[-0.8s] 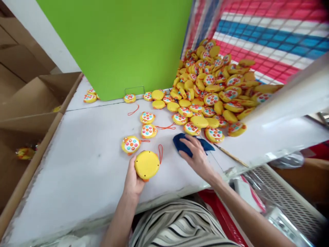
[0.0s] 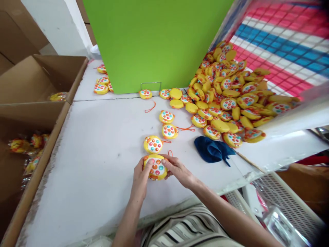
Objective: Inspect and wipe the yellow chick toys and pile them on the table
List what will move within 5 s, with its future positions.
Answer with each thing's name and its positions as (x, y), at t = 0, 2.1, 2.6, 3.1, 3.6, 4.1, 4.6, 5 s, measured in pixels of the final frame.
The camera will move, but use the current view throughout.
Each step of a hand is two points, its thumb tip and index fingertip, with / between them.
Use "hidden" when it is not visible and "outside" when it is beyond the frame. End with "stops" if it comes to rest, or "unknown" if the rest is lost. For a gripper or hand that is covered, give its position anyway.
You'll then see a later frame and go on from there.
yellow chick toy: (157, 167) (130, 142) (136, 146) stops
yellow chick toy: (170, 131) (170, 131) (169, 133) (178, 144) (175, 147) (149, 125) (166, 122) (166, 122)
yellow chick toy: (166, 117) (166, 117) (166, 117) (166, 117) (166, 117) (164, 116) (172, 137) (177, 152)
left hand: (151, 158)/(153, 157) (128, 141)/(125, 142) (162, 145)/(158, 145) (178, 143)/(170, 140) (177, 143)/(169, 141) (145, 131)/(147, 130) (174, 133)/(167, 132) (181, 142)/(177, 145)

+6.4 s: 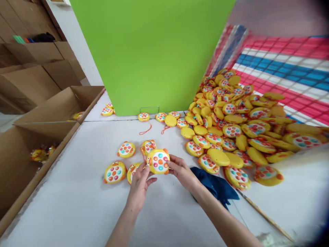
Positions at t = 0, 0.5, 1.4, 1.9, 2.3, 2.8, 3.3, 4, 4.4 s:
yellow chick toy: (158, 161) (154, 179) (152, 192) (155, 190) (157, 191) (136, 170) (133, 159) stops
yellow chick toy: (218, 157) (218, 157) (218, 157) (218, 157) (218, 157) (218, 156) (210, 158) (169, 185) (146, 170)
left hand: (149, 165)/(150, 161) (159, 183)/(147, 170) (150, 191)/(147, 178) (153, 188)/(149, 176) unknown
right hand: (167, 161)/(161, 158) (159, 183)/(158, 176) (158, 190)/(154, 184) (160, 191)/(157, 187) (162, 188)/(159, 180) (209, 166)/(210, 155) (218, 159)/(213, 158) (176, 192)/(171, 179) (202, 172)/(203, 163)

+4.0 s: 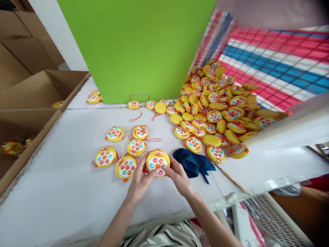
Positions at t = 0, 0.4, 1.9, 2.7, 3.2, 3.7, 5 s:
yellow chick toy: (158, 163) (136, 152) (141, 147) stops
yellow chick toy: (193, 144) (193, 143) (164, 176) (167, 200) (133, 149) (125, 147) (125, 147)
yellow chick toy: (188, 126) (188, 126) (188, 126) (188, 126) (188, 127) (163, 148) (145, 153)
left hand: (158, 166)/(150, 152) (133, 155)/(132, 153) (163, 180)/(157, 165) (164, 202)/(160, 184) (135, 162)/(140, 157) (151, 159)/(154, 158) (149, 156)/(142, 149)
right hand: (163, 165)/(159, 156) (186, 150)/(188, 143) (170, 172)/(169, 161) (170, 205)/(170, 182) (189, 138)/(192, 127) (174, 154)/(164, 147) (167, 157)/(165, 149)

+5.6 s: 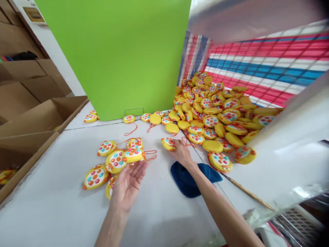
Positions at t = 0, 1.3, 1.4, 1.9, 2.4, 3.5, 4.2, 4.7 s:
yellow chick toy: (134, 156) (160, 147) stops
yellow chick toy: (169, 144) (157, 179) (158, 182) (142, 151) (151, 163) stops
yellow chick toy: (172, 128) (172, 128) (172, 128) (171, 127) (159, 152) (151, 168) (147, 141) (147, 141)
left hand: (132, 165)/(138, 160) (156, 178)/(154, 170) (158, 180)/(155, 172) (138, 166)/(144, 161) (143, 167)/(152, 166) (153, 171)/(146, 163) (155, 171)/(156, 173) (158, 171)/(161, 174)
right hand: (172, 151)/(173, 140) (159, 174)/(155, 168) (158, 175)/(154, 170) (171, 136)/(172, 125) (164, 144)/(161, 144) (155, 168)/(155, 158) (156, 136)/(156, 131) (154, 124)/(154, 116)

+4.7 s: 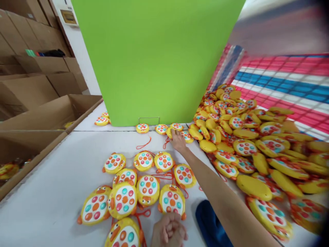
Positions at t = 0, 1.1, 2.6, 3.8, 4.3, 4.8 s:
yellow chick toy: (171, 132) (172, 212) (184, 241) (186, 230) (187, 221) (165, 175)
left hand: (182, 223)/(181, 218) (172, 219)/(162, 200) (178, 231)/(178, 213) unknown
right hand: (170, 139)/(170, 129) (181, 214)/(175, 190) (190, 238)/(183, 209) (199, 234)/(190, 221) (200, 221)/(191, 213) (230, 208)/(229, 196)

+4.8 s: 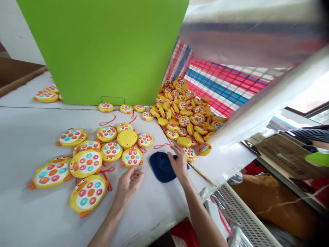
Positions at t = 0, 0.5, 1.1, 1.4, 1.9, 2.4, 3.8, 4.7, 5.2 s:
yellow chick toy: (189, 154) (188, 153) (143, 172) (141, 179) (139, 174) (140, 173) (138, 171) (88, 131) (88, 131)
yellow chick toy: (184, 141) (184, 141) (184, 141) (184, 141) (184, 141) (184, 141) (184, 141) (171, 134) (164, 147)
left hand: (144, 173)/(142, 170) (147, 174)/(145, 173) (140, 168)/(138, 162) (141, 171)/(140, 165) (138, 168)/(136, 163) (140, 169)/(138, 163) (143, 175)/(138, 161) (140, 169)/(137, 170) (142, 168)/(141, 168)
right hand: (169, 152)/(170, 146) (182, 157)/(190, 145) (146, 176)/(149, 158) (145, 176)/(143, 162) (141, 178)/(142, 167) (145, 168)/(143, 164) (144, 165)/(142, 166) (170, 142)/(169, 132) (171, 142)/(167, 142)

